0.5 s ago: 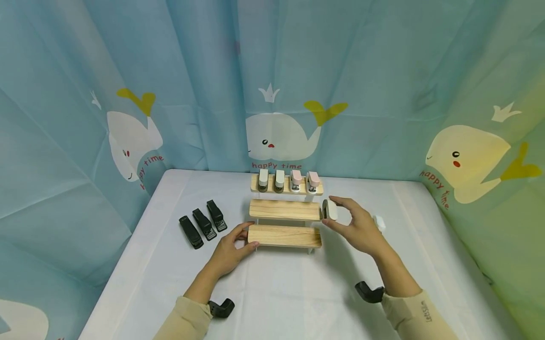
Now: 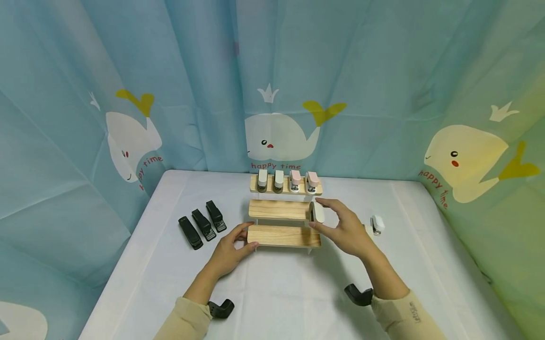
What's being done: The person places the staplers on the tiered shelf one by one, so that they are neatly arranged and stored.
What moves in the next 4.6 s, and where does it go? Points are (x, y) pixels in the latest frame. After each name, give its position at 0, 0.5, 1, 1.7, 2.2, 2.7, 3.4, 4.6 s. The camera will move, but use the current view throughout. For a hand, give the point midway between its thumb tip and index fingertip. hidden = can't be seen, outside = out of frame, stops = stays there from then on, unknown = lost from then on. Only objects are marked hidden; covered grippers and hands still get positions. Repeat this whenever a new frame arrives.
cream mini stapler: (317, 212) (305, 214) (292, 212) (275, 211) (268, 209) (264, 208) stops
right hand: (324, 211) (311, 213) (297, 211) (281, 211) (275, 209) (271, 207) (269, 207) (275, 209)

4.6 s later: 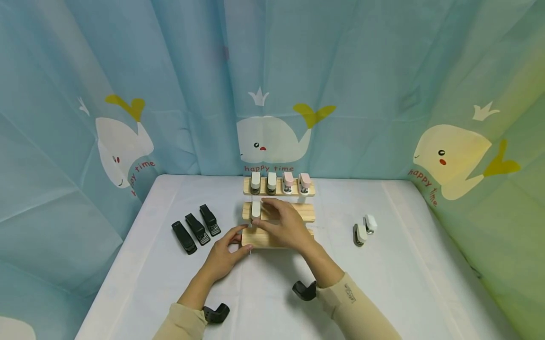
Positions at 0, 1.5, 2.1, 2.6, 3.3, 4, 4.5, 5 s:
right hand: (269, 211) (305, 213) (324, 214) (339, 217) (354, 222) (364, 227) (367, 230) (367, 231)

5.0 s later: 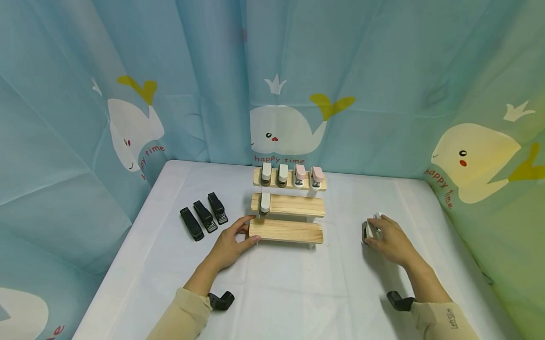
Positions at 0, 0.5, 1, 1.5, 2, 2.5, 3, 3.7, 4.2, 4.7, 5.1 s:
cream mini stapler: (368, 232) (367, 232) (366, 232) (364, 230) (360, 229) (353, 225) (347, 222) (338, 218) (329, 214) (318, 213) (309, 211)
right hand: (378, 231) (377, 230) (376, 231) (372, 229) (368, 227) (361, 224) (355, 221) (345, 216) (336, 214) (325, 212) (315, 210)

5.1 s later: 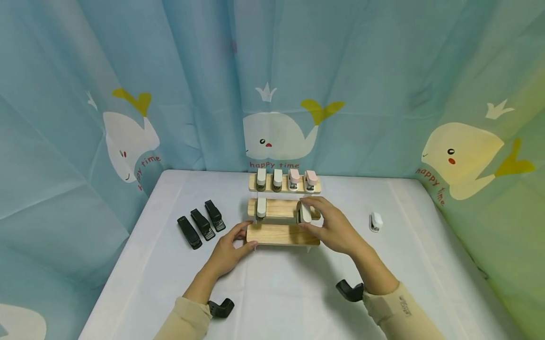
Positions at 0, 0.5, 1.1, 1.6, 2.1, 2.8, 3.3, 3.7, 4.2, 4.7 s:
cream mini stapler: (304, 213) (295, 213) (286, 212) (281, 211) stops
right hand: (311, 212) (301, 212) (293, 212) (288, 210) (285, 209) (283, 208) (282, 208) (283, 208) (287, 209) (297, 210)

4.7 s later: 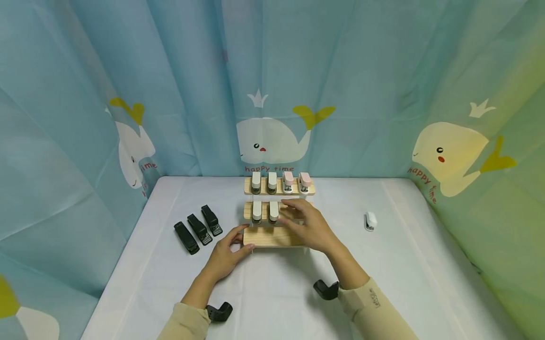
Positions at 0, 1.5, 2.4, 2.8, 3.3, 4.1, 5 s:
right hand: (291, 211) (340, 206) (356, 207) (363, 208) (372, 211) (378, 217) (377, 217)

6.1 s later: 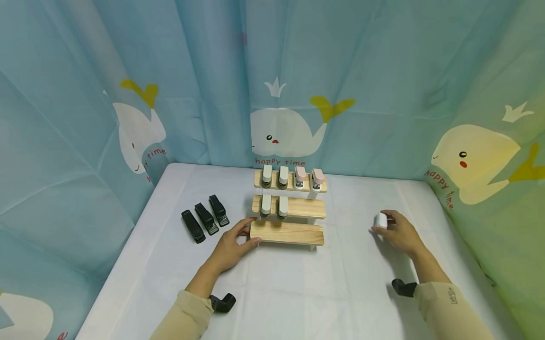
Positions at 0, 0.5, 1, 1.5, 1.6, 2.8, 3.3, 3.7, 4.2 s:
white mini stapler: (380, 222) (375, 221) (367, 221) (361, 220) (358, 219) (344, 213) (339, 210) (332, 208) (322, 208)
right hand: (387, 221) (383, 220) (375, 218) (369, 218) (366, 217) (351, 211) (346, 208) (339, 208) (328, 208)

